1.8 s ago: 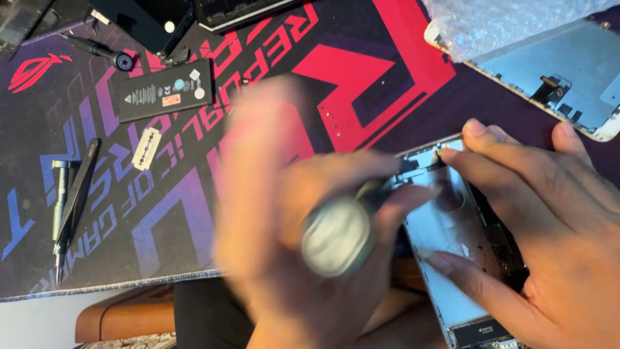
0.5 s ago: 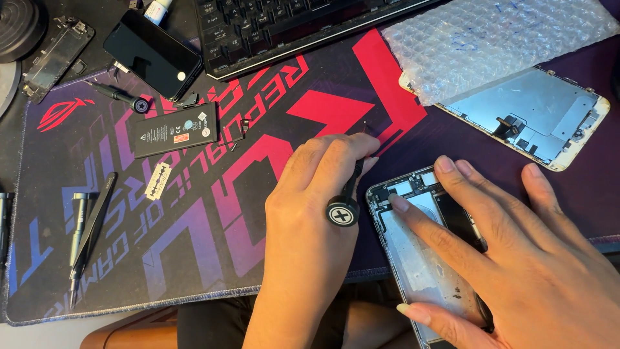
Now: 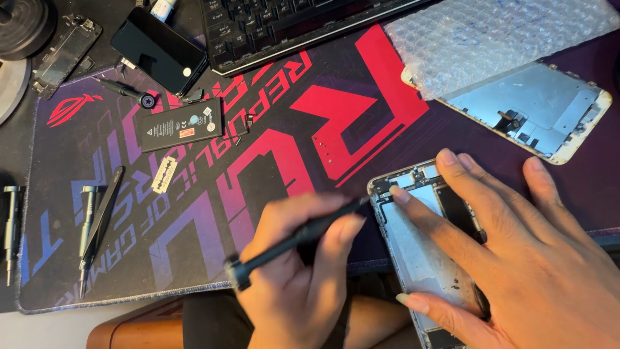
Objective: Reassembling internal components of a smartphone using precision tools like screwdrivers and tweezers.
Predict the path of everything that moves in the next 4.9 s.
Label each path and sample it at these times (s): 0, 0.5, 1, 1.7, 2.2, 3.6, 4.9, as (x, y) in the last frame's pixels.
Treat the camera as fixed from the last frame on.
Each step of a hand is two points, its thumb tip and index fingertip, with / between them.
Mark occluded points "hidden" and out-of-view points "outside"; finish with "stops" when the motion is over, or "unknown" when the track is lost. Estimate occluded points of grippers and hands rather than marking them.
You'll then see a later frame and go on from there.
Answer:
black Phillips precision screwdriver: (298, 238) (305, 272) (336, 278) (358, 272) (357, 271) hidden hidden
left hand: (356, 214)/(340, 197) (343, 239)/(333, 232) (354, 266)/(335, 254) (386, 288)/(357, 285) (384, 291)/(356, 287) (418, 205)/(380, 199) (434, 149)/(423, 150)
right hand: (410, 302)/(403, 194) (413, 295)/(403, 193) (408, 294)/(402, 192) (412, 295)/(406, 194) (412, 298)/(421, 180) (393, 288)/(431, 165) (406, 290)/(430, 196)

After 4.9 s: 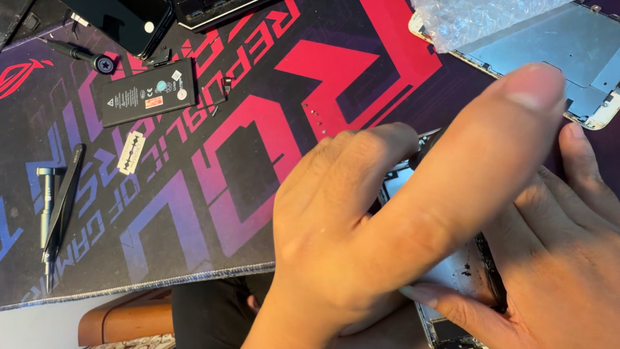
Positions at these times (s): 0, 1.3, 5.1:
opened smartphone chassis: (455, 247) (456, 252) (402, 198)
left hand: (462, 114)/(458, 113) (436, 131)/(380, 125) outside
right hand: (417, 277)/(447, 173) (472, 194)/(501, 69) unknown

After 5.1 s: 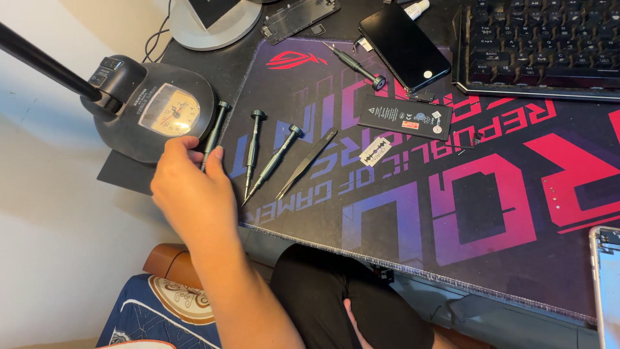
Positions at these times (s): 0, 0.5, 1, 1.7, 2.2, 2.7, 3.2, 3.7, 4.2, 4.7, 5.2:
black precision screwdriver with cross-marked cap: (212, 141) (207, 136) (295, 155) (508, 200) (522, 221) outside (617, 308) outside stops
opened smartphone chassis: (610, 286) outside outside outside outside outside outside outside outside outside outside
left hand: (208, 151)/(194, 143) (210, 150)/(200, 154) (201, 219)/(216, 190) (539, 205)/(532, 193) (557, 221)/(565, 205) outside outside outside outside outside outside

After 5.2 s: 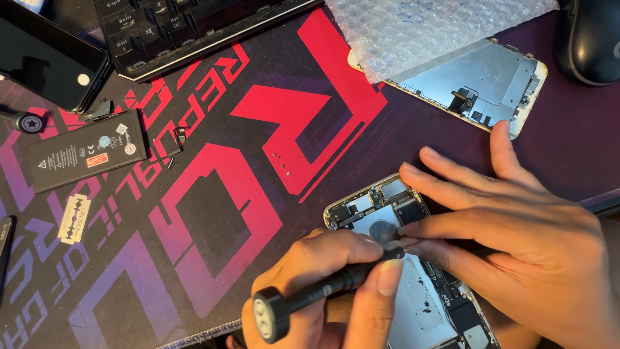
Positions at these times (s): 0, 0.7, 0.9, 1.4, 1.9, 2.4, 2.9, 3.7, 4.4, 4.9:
black precision screwdriver with cross-marked cap: (339, 282) (328, 287) (335, 285) (338, 286) (356, 287) (372, 283) (371, 285) (297, 295) (316, 297) (354, 286)
left hand: (397, 266)/(383, 254) (380, 267)/(372, 260) (386, 262)/(374, 254) (385, 259)/(375, 254) (390, 262)/(371, 246) (393, 246)/(381, 239) (400, 250)/(385, 237) (328, 263)/(331, 251) (346, 270)/(339, 250) (386, 244)/(370, 233)
right hand: (412, 239)/(412, 234) (412, 240)/(413, 234) (410, 245)/(412, 236) (409, 245)/(411, 233) (410, 247)/(410, 230) (415, 249)/(409, 227) (413, 249)/(409, 223) (409, 241)/(382, 199) (402, 246)/(391, 179) (403, 249)/(403, 171)

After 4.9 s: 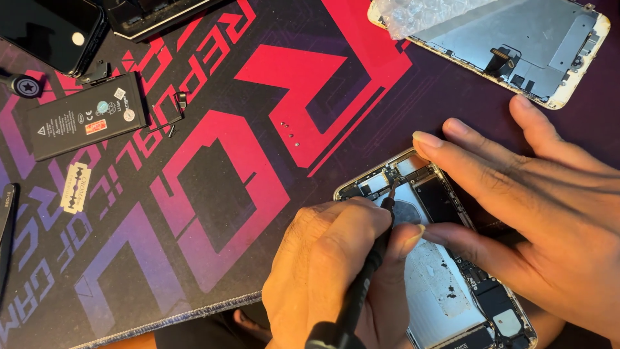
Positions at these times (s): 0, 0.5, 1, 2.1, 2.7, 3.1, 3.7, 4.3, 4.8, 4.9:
black precision screwdriver with cross-marked cap: (366, 271) (380, 223) hidden hidden hidden (411, 152) (394, 233) (184, 233) (219, 188) (235, 180)
opened smartphone chassis: (436, 257) (442, 259) (445, 260) (447, 264) (441, 263) (444, 264) (447, 262) (405, 240) (414, 230) (416, 227)
left hand: (405, 226)/(386, 212) (401, 196)/(393, 187) (392, 162)/(369, 103) (366, 152)/(371, 98) (383, 156)/(416, 105) (454, 168)/(473, 68) (385, 216)/(400, 180) (182, 238)/(231, 199) (234, 172)/(230, 155) (253, 169)/(241, 150)
right hand: (421, 233)/(427, 144) (417, 230)/(429, 137) (420, 222)/(447, 155) (425, 217)/(439, 138) (440, 208)/(456, 192) (418, 219)/(441, 139) (440, 203)/(437, 130) (403, 198)/(397, 101) (422, 190)/(419, 97) (432, 193)/(419, 101)

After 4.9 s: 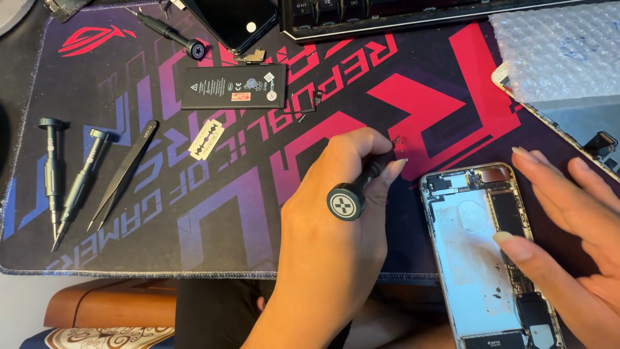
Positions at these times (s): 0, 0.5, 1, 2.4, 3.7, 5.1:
black precision screwdriver with cross-marked cap: (368, 174) (371, 176) (377, 200) (370, 181) (374, 178) (461, 257)
left hand: (388, 170)/(384, 153) (391, 169)/(388, 153) (417, 186)/(410, 165) (389, 172)/(382, 157) (395, 170)/(383, 159) (520, 263)/(493, 252)
right hand: (507, 239)/(516, 158) (583, 211)/(567, 171) (562, 221)/(568, 189) (542, 226)/(542, 199) (527, 238)/(533, 205) (526, 252)/(527, 233)

